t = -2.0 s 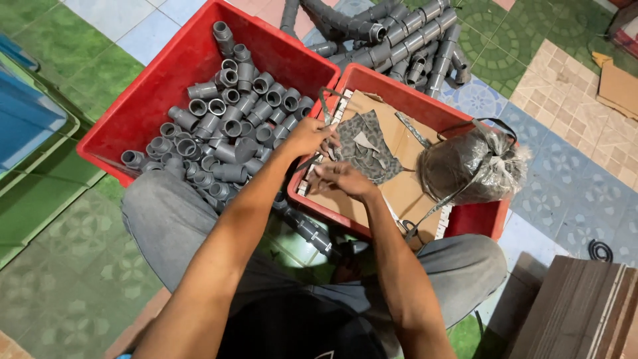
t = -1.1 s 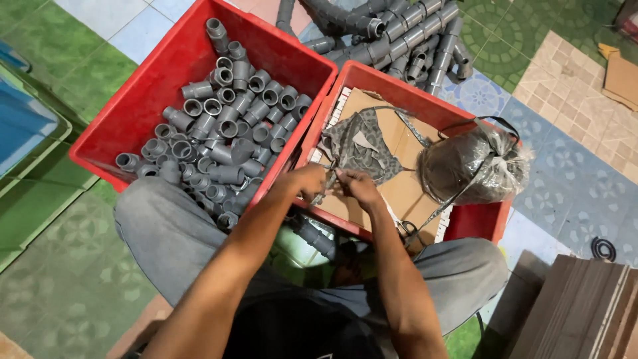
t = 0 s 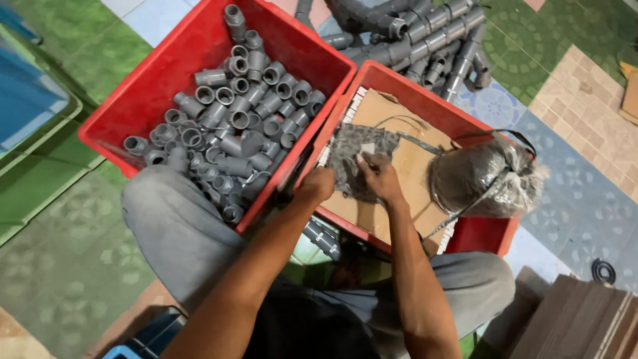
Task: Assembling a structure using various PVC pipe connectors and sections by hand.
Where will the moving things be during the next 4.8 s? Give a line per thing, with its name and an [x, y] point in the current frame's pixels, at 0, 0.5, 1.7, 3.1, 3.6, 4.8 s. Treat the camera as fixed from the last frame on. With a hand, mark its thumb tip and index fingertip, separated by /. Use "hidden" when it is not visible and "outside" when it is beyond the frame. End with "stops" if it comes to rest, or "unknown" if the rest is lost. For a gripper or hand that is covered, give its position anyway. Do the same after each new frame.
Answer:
thin gray fabric strip: hidden hidden hidden [317, 202] [329, 210] [346, 221]
gray PVC pipe connector: hidden hidden [249, 151] [337, 164] stops
left hand: [328, 187]/[325, 184] [289, 144]/[283, 147] [243, 168]/[240, 150] [328, 180]/[331, 158] [328, 177]/[331, 153] [324, 177]/[329, 145]
right hand: [358, 157]/[361, 156] [299, 139]/[306, 131] [241, 159]/[245, 153] [352, 140]/[355, 138] [350, 155]/[350, 144] [336, 167]/[338, 154]

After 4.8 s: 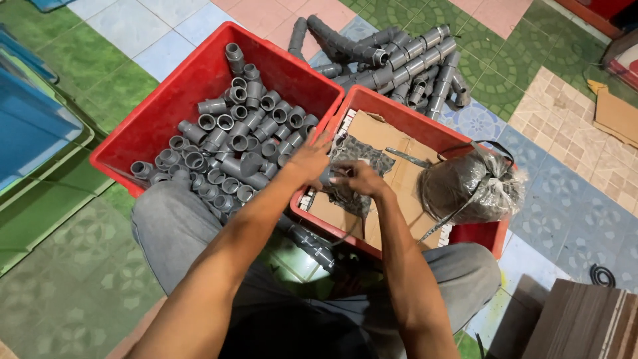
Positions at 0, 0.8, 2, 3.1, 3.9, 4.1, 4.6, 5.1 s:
gray patterned cloth: [361, 168] [361, 168] [361, 168] [361, 168] [361, 168] [361, 168] [402, 162] [355, 168]
thin gray fabric strip: [344, 231] [345, 232] [294, 213] [312, 209] hidden hidden hidden hidden
gray PVC pipe connector: [334, 175] [332, 176] [328, 188] hidden hidden hidden hidden hidden
left hand: [321, 191]/[324, 161] [295, 174]/[306, 157] [336, 156]/[337, 156] [331, 194]/[318, 195] [319, 181]/[316, 184] [319, 204]/[316, 190] [331, 195]/[331, 194] [327, 193]/[327, 197]
right hand: [332, 179]/[333, 167] [324, 198]/[332, 176] [325, 194]/[340, 195] [346, 147]/[339, 157] [332, 202]/[340, 178] [342, 196]/[344, 179] [396, 167]/[400, 170] [331, 178]/[338, 178]

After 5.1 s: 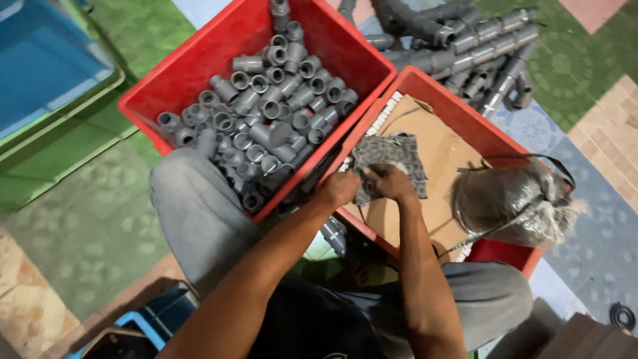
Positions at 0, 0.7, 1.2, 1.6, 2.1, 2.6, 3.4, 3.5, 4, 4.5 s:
left hand: [353, 182]/[353, 186] [241, 140]/[242, 148] [250, 158]/[248, 164] [234, 144]/[231, 143] [241, 145]/[243, 149] [238, 151]/[231, 153] [222, 148]/[214, 134] [225, 148]/[217, 132] [233, 149]/[225, 152] [236, 150]/[226, 154]
right hand: [362, 169]/[369, 169] [266, 146]/[265, 145] [253, 174]/[246, 152] [246, 181]/[243, 154] [251, 172]/[252, 164] [261, 191]/[263, 172] [250, 200]/[237, 168] [247, 193]/[239, 169] [244, 174]/[261, 167] [259, 186]/[257, 166]

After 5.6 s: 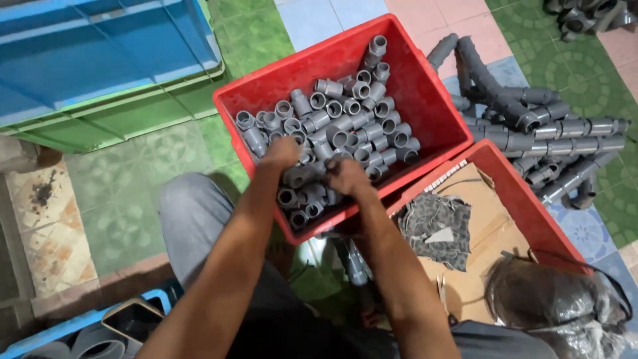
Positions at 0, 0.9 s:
left hand: [300, 146]/[294, 152] [301, 157]/[295, 173]
right hand: [322, 178]/[327, 171] [306, 203]/[307, 193]

